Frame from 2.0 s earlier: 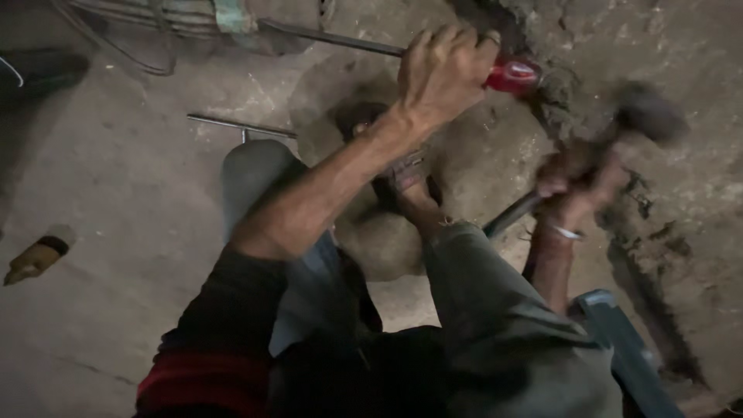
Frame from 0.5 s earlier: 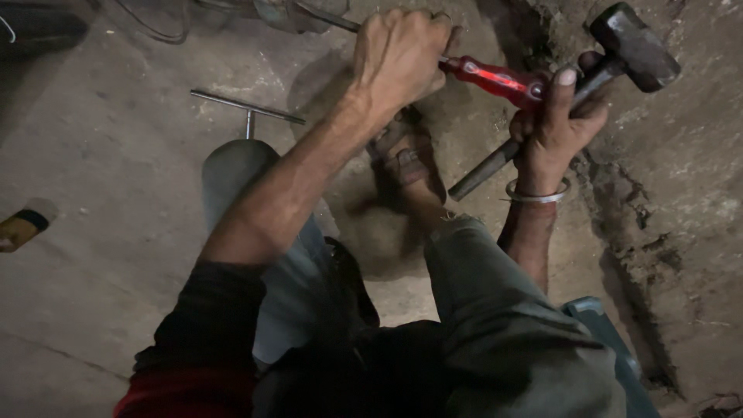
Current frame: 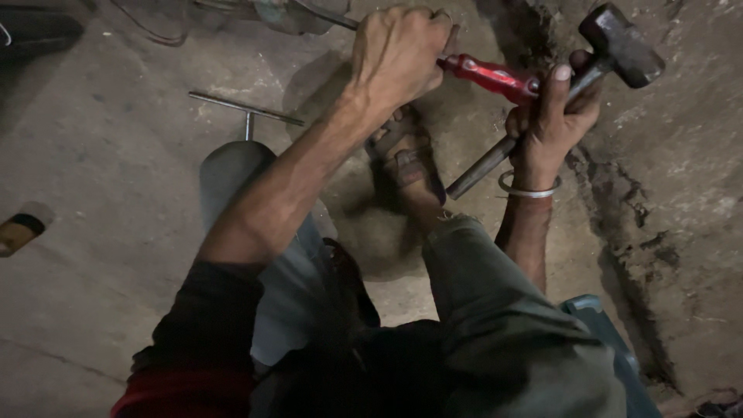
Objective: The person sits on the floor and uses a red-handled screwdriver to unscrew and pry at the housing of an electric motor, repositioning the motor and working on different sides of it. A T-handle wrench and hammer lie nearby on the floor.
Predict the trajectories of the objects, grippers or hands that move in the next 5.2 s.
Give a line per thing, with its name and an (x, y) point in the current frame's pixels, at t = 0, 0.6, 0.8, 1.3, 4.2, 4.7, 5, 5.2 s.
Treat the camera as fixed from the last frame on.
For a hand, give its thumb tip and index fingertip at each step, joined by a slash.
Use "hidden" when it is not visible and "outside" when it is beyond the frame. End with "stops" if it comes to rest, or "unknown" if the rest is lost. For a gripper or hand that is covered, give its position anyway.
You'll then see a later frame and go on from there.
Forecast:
red-handled screwdriver: (435, 59) (436, 53) (424, 56) (438, 52) (462, 36) (463, 33) (460, 33) (456, 37)
metal hammer: (569, 95) (559, 130) (589, 164) (586, 167) outside stops
left hand: (427, 57)/(432, 37) (484, 75)/(498, 49) (474, 79)/(481, 57) (474, 66)/(484, 42) unknown
right hand: (568, 71)/(573, 57) (608, 107)/(572, 114) (627, 141)/(581, 146) (659, 152)/(608, 167) (525, 66)/(511, 43) (516, 64)/(510, 63) (506, 69)/(516, 76) (503, 73)/(521, 85)

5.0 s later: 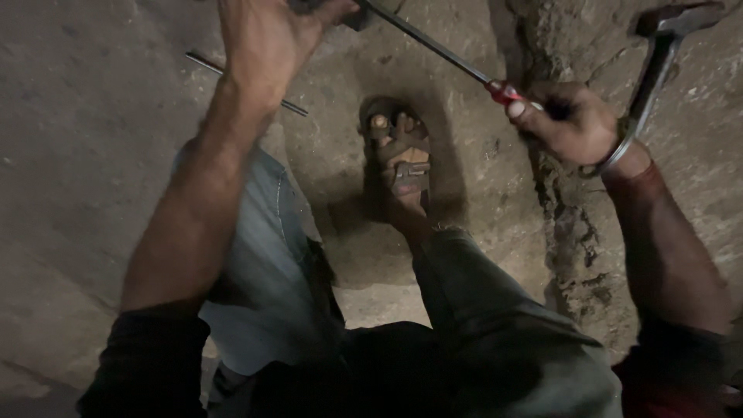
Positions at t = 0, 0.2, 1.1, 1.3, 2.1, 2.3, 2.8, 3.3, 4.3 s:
red-handled screwdriver: (476, 75) (472, 78) (455, 96) (462, 96) (468, 85) (456, 91) (462, 89) (445, 68) (369, 73)
metal hammer: (655, 70) (655, 70) (655, 70) (655, 70) (655, 70) (655, 70) (655, 70) (655, 70) outside
right hand: (513, 118)/(517, 126) (510, 121)/(520, 135) (525, 130)/(526, 126) (515, 138)/(525, 113) (525, 135)/(546, 95) (523, 134)/(504, 116) (529, 130)/(520, 95) (577, 104)/(596, 68) outside

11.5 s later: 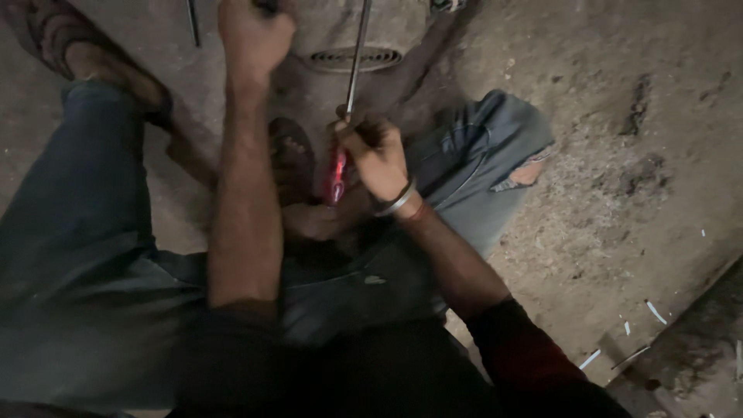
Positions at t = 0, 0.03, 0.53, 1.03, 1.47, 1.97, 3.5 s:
red-handled screwdriver: (349, 107) (351, 103) (331, 92) (311, 125) (309, 115) (312, 115) (305, 115)
left hand: (279, 9)/(266, 1) (282, 5)/outside (261, 12)/outside (278, 5)/(285, 17) (307, 28)/(297, 19) (304, 25)/(298, 32) unknown
right hand: (341, 129)/(337, 128) (341, 129)/(338, 128) (318, 130)/(321, 125) (311, 139)/(300, 134) (307, 133)/(297, 114) (312, 135)/(300, 121) (292, 115)/(297, 114)

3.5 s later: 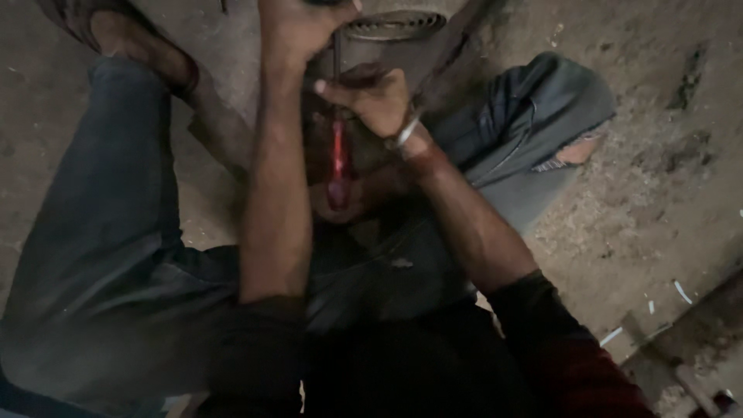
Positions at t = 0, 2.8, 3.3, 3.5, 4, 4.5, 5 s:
red-handled screwdriver: (338, 87) (368, 94) (369, 93) (369, 91) (371, 90) (399, 75) (394, 77)
right hand: (325, 87)/(328, 86) (342, 87)/(335, 85) (339, 88)/(330, 92) (338, 89)/(329, 92) (349, 93)/(338, 90) (371, 66)/(361, 69) (369, 68)/(361, 75)

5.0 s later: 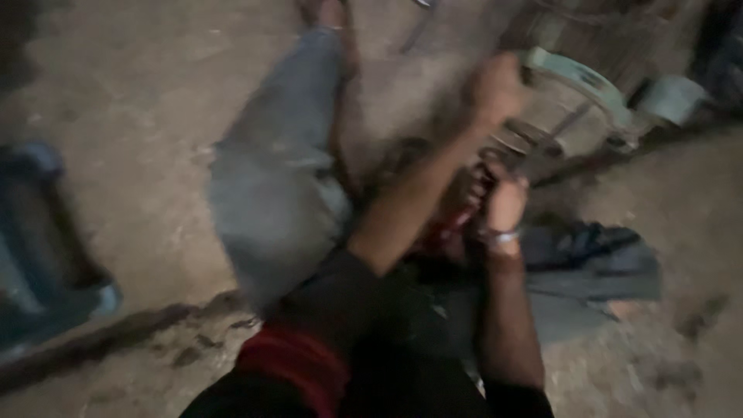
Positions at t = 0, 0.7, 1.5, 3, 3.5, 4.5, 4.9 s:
red-handled screwdriver: (505, 176) (519, 174) (573, 182) hidden (523, 217) (527, 212) (514, 207)
left hand: (528, 85)/(519, 71) (520, 99)/(514, 105) (568, 160)/(583, 147) (539, 154)/(537, 142) (561, 175)/(562, 173) (561, 169)/(571, 162) (556, 185)/(532, 199)
right hand: (491, 159)/(481, 160) (501, 149)/(492, 163) (558, 169)/(581, 168) unknown

